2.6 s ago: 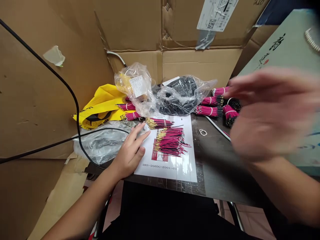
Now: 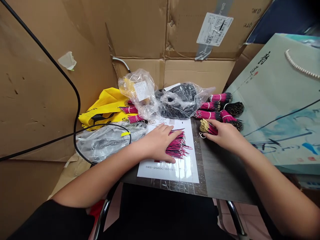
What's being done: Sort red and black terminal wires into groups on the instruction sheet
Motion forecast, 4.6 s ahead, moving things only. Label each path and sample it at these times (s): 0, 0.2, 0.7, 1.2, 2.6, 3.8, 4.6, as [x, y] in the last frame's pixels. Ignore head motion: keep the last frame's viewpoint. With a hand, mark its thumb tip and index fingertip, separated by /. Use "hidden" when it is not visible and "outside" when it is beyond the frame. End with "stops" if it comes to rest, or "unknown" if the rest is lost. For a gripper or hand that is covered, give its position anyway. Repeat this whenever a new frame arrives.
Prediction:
pile of loose red and black terminal wires: [174, 145] [175, 143] [175, 144] [173, 145] [166, 139] [162, 141] [168, 140]
left hand: [174, 163]/[182, 132] [175, 158]/[182, 130] [176, 156]/[182, 132] [175, 155]/[181, 136] [160, 136]/[171, 122] [154, 128]/[157, 127] [165, 143]/[173, 142]
right hand: [205, 133]/[205, 121] [203, 132]/[204, 119] [186, 142]/[184, 130] [173, 158]/[179, 126] [164, 144]/[169, 148] [160, 167]/[169, 155] [186, 147]/[179, 142]

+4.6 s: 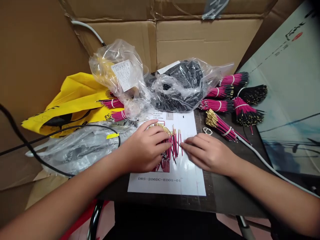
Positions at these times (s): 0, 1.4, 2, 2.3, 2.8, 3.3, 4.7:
pile of loose red and black terminal wires: [166, 143] [168, 148] stops
left hand: [161, 151]/[172, 147] [177, 161]/[177, 147] [174, 157]/[171, 148] [176, 161]/[178, 147] [176, 162]/[177, 148] [176, 161]/[175, 148] [174, 159]/[173, 149]
right hand: [189, 153]/[180, 146] [189, 149]/[188, 144] [183, 158]/[176, 142] [185, 155]/[179, 143] [185, 164]/[178, 148] [187, 165]/[181, 154] [185, 156]/[176, 144]

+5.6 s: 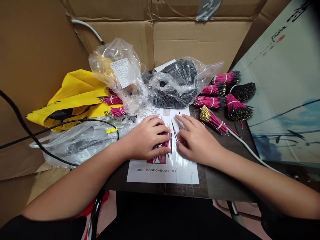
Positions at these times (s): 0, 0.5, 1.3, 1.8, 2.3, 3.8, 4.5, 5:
pile of loose red and black terminal wires: [163, 141] [164, 142] [163, 141] [163, 140] [164, 141] [162, 141] [156, 133] [159, 136]
few loose black terminal wires: [174, 131] [177, 137] [173, 132] [174, 129] [176, 128] [176, 130] [179, 137] [180, 144]
left hand: [171, 153]/[172, 140] [172, 154]/[173, 140] [170, 148]/[171, 138] [171, 148]/[171, 136] [171, 148]/[169, 139] [172, 155]/[171, 145] [202, 174]/[200, 148] [179, 162]/[173, 149]
right hand: [179, 142]/[182, 140] [180, 143]/[182, 140] [173, 139]/[175, 132] [180, 134]/[180, 134] [178, 133]/[176, 126] [184, 131]/[183, 128] [210, 141]/[213, 145] [187, 138]/[191, 142]

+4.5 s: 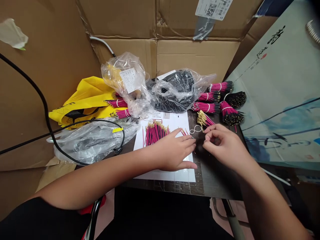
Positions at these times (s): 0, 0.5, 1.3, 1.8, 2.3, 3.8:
pile of loose red and black terminal wires: [157, 133] [159, 136] [162, 139] stops
left hand: [198, 170]/[197, 148] [177, 160]/[172, 149] [164, 148]/[164, 144] [165, 149]/[168, 140] [164, 147]/[162, 144] [164, 152]/[167, 142]
right hand: [205, 142]/[208, 145] [185, 139]/[188, 143] [174, 143]/[168, 134] [173, 142]/[168, 135] [169, 133]/[169, 133] [174, 134]/[171, 133]

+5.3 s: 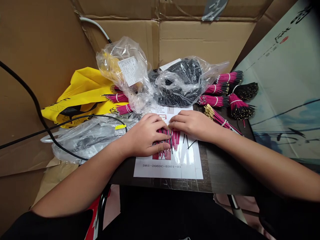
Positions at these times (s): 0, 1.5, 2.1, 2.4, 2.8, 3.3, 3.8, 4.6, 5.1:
pile of loose red and black terminal wires: [167, 138] [166, 139] [167, 139] [167, 139] [166, 140] [166, 141] [163, 131] [163, 132] [166, 135]
left hand: [170, 149]/[171, 140] [171, 149]/[171, 139] [171, 150]/[169, 139] [171, 150]/[169, 140] [170, 147]/[168, 139] [164, 142]/[168, 136] [182, 162]/[185, 142] [180, 160]/[179, 143] [175, 154]/[173, 142]
right hand: [175, 128]/[171, 127] [172, 130]/[171, 130] [173, 132]/[171, 131] [174, 131]/[173, 130] [170, 133]/[169, 131] [176, 131]/[177, 131] [204, 136]/[202, 137] [197, 134]/[186, 131] [192, 129]/[184, 127]

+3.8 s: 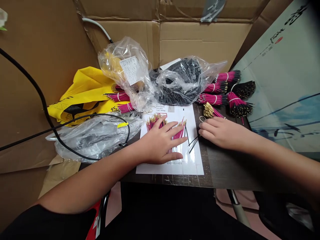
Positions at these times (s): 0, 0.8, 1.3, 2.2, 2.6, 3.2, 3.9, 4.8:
pile of loose red and black terminal wires: [164, 129] [165, 129] [167, 132] [161, 132] [162, 131] [161, 132] [160, 132] [170, 136]
left hand: [183, 158]/[186, 139] [182, 155]/[180, 140] [177, 150]/[175, 139] [167, 158]/[170, 138] [168, 153]/[169, 139] [165, 148]/[168, 139] [162, 146]/[166, 139] [170, 135]/[168, 126]
right hand: [204, 133]/[203, 134] [198, 131]/[187, 129] [193, 126]/[185, 125] [177, 144]/[171, 134] [175, 133]/[174, 122] [170, 131]/[171, 124] [170, 128]/[167, 127] [169, 131]/[169, 125]

